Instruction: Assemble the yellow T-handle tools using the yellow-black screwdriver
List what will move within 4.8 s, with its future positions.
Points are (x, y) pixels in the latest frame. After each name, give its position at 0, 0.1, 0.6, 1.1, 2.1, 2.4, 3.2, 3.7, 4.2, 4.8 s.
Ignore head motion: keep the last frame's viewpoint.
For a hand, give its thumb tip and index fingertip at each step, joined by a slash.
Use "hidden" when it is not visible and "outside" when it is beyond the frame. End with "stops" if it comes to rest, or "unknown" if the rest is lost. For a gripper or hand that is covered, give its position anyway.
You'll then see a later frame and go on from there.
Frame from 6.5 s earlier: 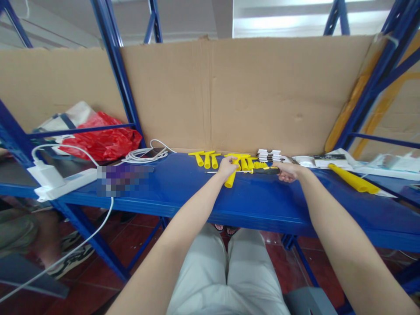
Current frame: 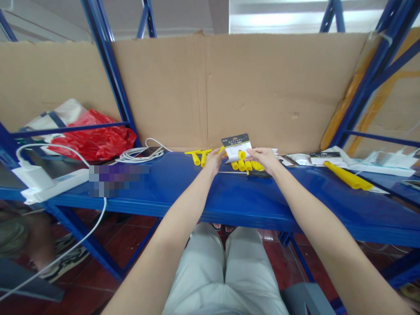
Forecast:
yellow T-handle tool: (240, 156) (244, 161) (247, 172) (250, 170) (250, 173) (250, 172) (246, 172) (244, 170) (244, 171) (250, 173)
black and white packaging card: (237, 146) (235, 148) (237, 147) (243, 143) (247, 149) (248, 149) (244, 148) stops
left hand: (229, 149)/(225, 146) (232, 149)/(230, 146) (225, 138)/(235, 138) unknown
right hand: (243, 150)/(246, 153) (242, 151)/(247, 155) (244, 147)/(247, 153) (252, 143)/(252, 150) (259, 148)/(264, 148) (258, 149)/(265, 149) (250, 152)/(259, 150) (246, 157)/(245, 158) (244, 153)/(243, 156) (244, 161)/(244, 156)

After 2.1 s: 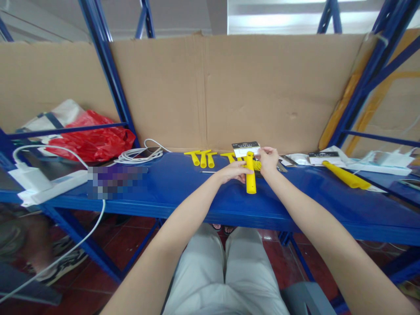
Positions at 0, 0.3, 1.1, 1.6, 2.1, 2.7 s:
left hand: (255, 174)/(255, 168) (250, 167)/(248, 159) (248, 167)/(242, 149) (247, 166)/(238, 146) (247, 165)/(238, 144) (247, 169)/(243, 149)
right hand: (258, 148)/(264, 148) (257, 149)/(264, 149) (250, 152)/(258, 150) (245, 157)/(245, 158) (243, 153)/(242, 156) (243, 161)/(243, 156)

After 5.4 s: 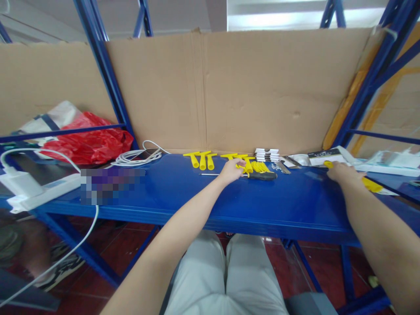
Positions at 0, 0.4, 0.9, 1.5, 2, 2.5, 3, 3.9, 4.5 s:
yellow T-handle tool: (362, 180) (350, 178) stops
left hand: (240, 170)/(247, 164) (238, 171)/(245, 169) (238, 170)/(239, 162) (229, 170)/(232, 168) (222, 162)/(226, 158) (225, 159)/(228, 154) stops
right hand: (331, 165)/(332, 162) (301, 145)/(301, 146) (254, 161)/(252, 163) (253, 165)/(248, 168) (244, 166)/(243, 172) (245, 168)/(241, 168) (243, 168)/(235, 163) stops

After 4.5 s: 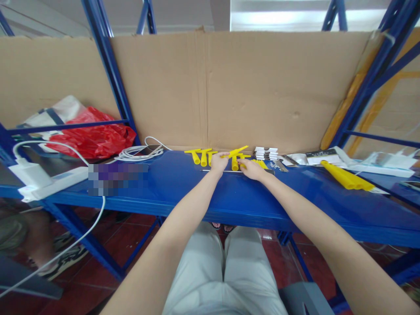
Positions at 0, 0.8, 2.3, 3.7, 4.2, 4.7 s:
yellow T-handle tool: (230, 155) (235, 155) (240, 157) (234, 167) stops
metal scraper blade: hidden hidden hidden (280, 164) (280, 164) (271, 163)
left hand: (227, 158)/(230, 153) (231, 159)/(234, 154) (237, 164)/(243, 155) (242, 168)/(247, 163) stops
right hand: (241, 166)/(235, 160) (252, 152)/(253, 147) (250, 151)/(249, 149) (279, 168)/(287, 167) (279, 169)/(286, 165) unknown

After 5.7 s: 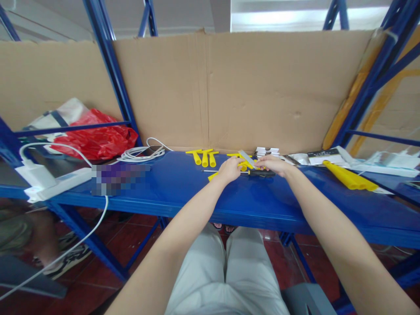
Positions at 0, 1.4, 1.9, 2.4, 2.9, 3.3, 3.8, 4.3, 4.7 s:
yellow plastic clamp plate: hidden hidden (265, 165) (266, 165) (269, 162) (280, 156) (267, 155) (256, 160) (253, 160)
right hand: (251, 166)/(257, 167) (253, 165)/(256, 166) (271, 162)/(270, 165) (268, 168)/(270, 170) (274, 166)/(274, 168) (284, 146)/(282, 148) (264, 151)/(264, 152) (249, 153)/(255, 157) (246, 155)/(254, 159)

